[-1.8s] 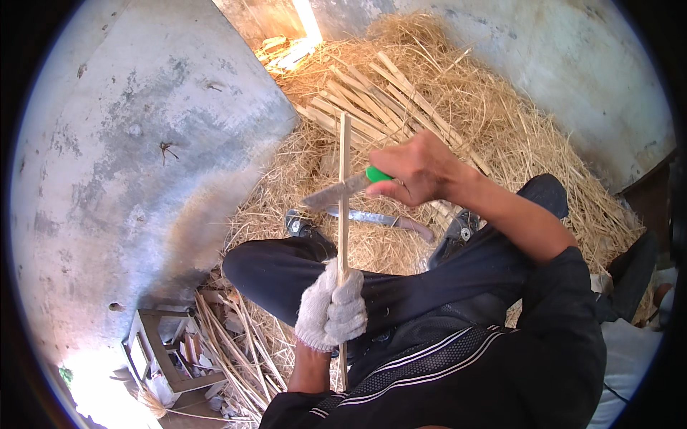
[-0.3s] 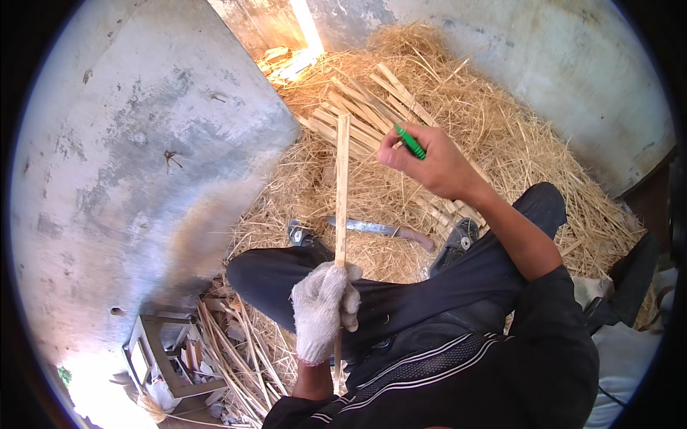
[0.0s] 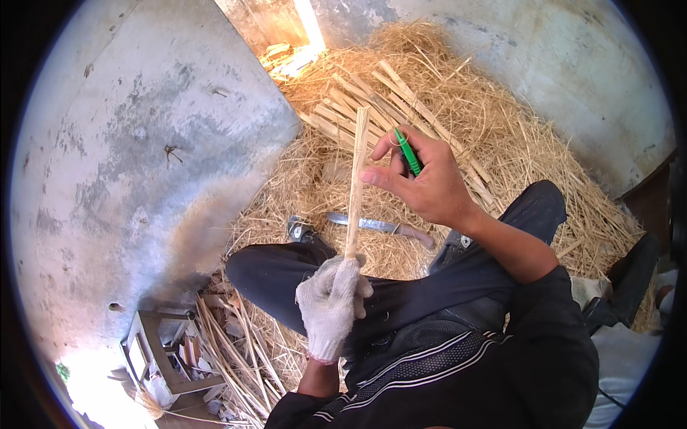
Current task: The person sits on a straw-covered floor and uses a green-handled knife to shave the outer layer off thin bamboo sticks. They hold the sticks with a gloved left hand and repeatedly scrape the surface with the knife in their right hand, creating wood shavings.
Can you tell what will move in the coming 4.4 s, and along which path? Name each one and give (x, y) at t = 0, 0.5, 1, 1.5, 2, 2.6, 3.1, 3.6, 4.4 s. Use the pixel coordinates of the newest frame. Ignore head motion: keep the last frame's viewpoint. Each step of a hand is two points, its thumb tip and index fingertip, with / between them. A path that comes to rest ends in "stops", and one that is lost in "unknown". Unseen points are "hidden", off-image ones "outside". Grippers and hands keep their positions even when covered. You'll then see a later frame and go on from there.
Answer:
green-handled utility knife: (404, 144) (405, 133) (379, 230) (355, 231) (350, 250) (470, 45) (367, 237) (394, 223) (387, 229)
long thin bamboo stick: (352, 238) (360, 234) (301, 254) (320, 239) (332, 241) (329, 261) (347, 254) (345, 249) (358, 259)
left hand: (350, 261)/(360, 265) (359, 263)/(348, 246) (308, 250)/(315, 240) (329, 246)/(331, 244) (326, 260)/(343, 267) (326, 278)/(346, 285) (343, 266)/(361, 276) (350, 272)/(364, 270) (344, 301)/(361, 312)
right hand: (365, 179)/(381, 165) (373, 165)/(390, 165) (369, 252)/(379, 240) (360, 249)/(358, 220) (349, 270)/(365, 235) (456, 53)/(459, 73) (372, 236)/(389, 218) (396, 233)/(412, 209) (394, 246)/(409, 225)

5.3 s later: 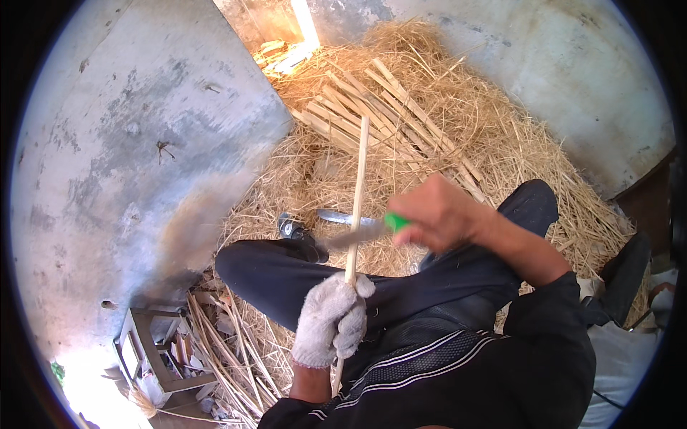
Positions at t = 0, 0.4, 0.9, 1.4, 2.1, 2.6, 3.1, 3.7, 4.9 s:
green-handled utility knife: (388, 223) (389, 233) (388, 237) (401, 105) (384, 256) (379, 229) (375, 206) (379, 212) (360, 251)
long thin bamboo stick: (352, 252) (365, 249) (337, 249) (364, 264) (361, 246) (361, 257) (351, 256) (334, 247) (342, 247)
left hand: (349, 287)/(365, 290) (366, 288)/(382, 285) (339, 288)/(358, 287) (353, 299)/(374, 308) (347, 282)/(371, 293) (356, 282)/(377, 296) (338, 273)/(363, 289) (344, 270)/(354, 268) (337, 275)/(361, 276)
right hand: (392, 237)/(403, 217) (384, 245)/(398, 218) (392, 253)/(405, 228) (399, 124)/(417, 130) (388, 274)/(407, 245) (428, 104)/(440, 128) (375, 215)/(394, 208) (377, 234)/(391, 216) (356, 269)/(377, 244)

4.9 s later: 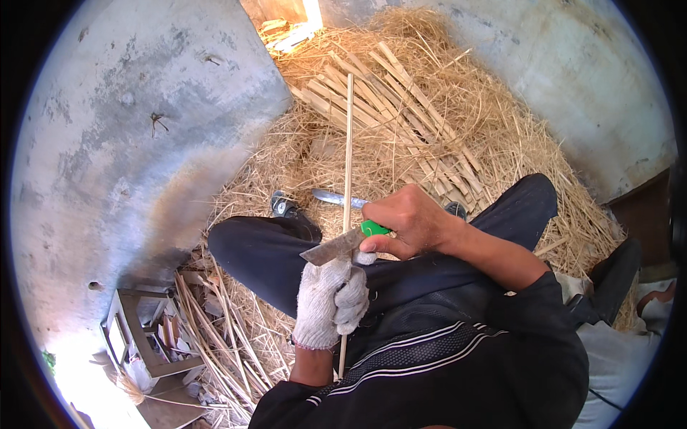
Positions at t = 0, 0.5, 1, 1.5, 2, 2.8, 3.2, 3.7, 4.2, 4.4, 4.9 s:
green-handled utility knife: (364, 231) (426, 71) (388, 177) (428, 106) (421, 104) (385, 189) (359, 182) (387, 165) (378, 137) (342, 172) (344, 202)
long thin bamboo stick: (347, 225) (399, 251) (362, 233) (354, 227) (365, 217) (244, 155) (321, 140) (276, 130) (329, 160) (301, 167) (308, 179)
left hand: (341, 255)/(366, 257) (376, 279)/(400, 291) (353, 256)/(378, 267) (362, 253)/(369, 246) (369, 256)/(370, 243) (220, 170)/(192, 143) (306, 164)/(300, 143) (295, 165)/(297, 147) (340, 270)/(344, 253) (320, 224)/(332, 224) (304, 217)/(327, 254)
right hand: (361, 250)/(382, 224) (420, 72)/(431, 105) (376, 195)/(407, 191) (429, 85)/(407, 116) (388, 108)/(389, 129) (365, 212)/(361, 213) (339, 190)/(331, 196) (355, 178)/(348, 160) (330, 159)/(330, 151) (313, 193)/(314, 185) (345, 215)/(348, 192)

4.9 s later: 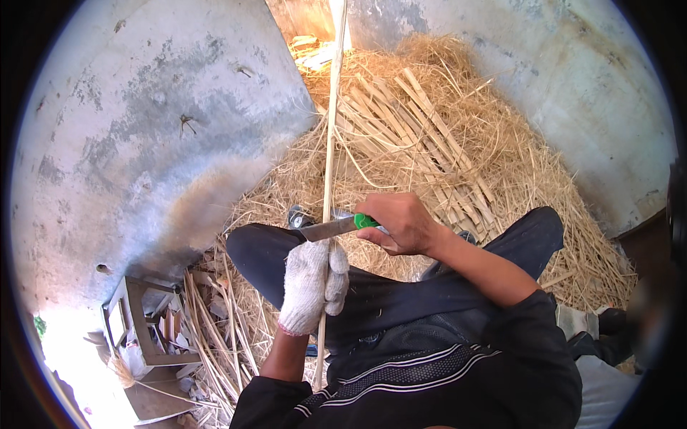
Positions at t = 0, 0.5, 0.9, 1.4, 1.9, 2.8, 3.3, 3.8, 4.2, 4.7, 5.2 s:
green-handled utility knife: (357, 222) (393, 156) (386, 191) (351, 148) (364, 223) (386, 265) stops
long thin bamboo stick: (327, 198) (340, 210) (326, 217) (283, 191) (240, 129) (295, 93) (280, 99) (280, 97) (278, 107) (277, 93) (286, 103)
large wooden-handled knife: (381, 230) (381, 230) (381, 230) (381, 230) (381, 230) (373, 218) (387, 196) (329, 169) (366, 175) (345, 170) (341, 164)
left hand: (320, 232)/(337, 268) (335, 259)/(344, 294) (324, 225)/(333, 262) (368, 341)/(367, 315) (254, 111)/(262, 116) (301, 88)/(307, 98) (283, 86)/(291, 96) (279, 86)/(284, 96) (273, 93)/(279, 101) (284, 87)/(288, 99) (279, 87)/(283, 97)
right hand: (358, 234)/(362, 213) (386, 163)/(396, 150) (374, 205)/(374, 208) (340, 132)/(336, 142) (343, 227)/(360, 234) (405, 244)/(410, 228) (429, 225)/(438, 216) (370, 218)/(382, 210) (404, 224)/(417, 221) (370, 212)/(377, 207) (368, 201)/(372, 199)

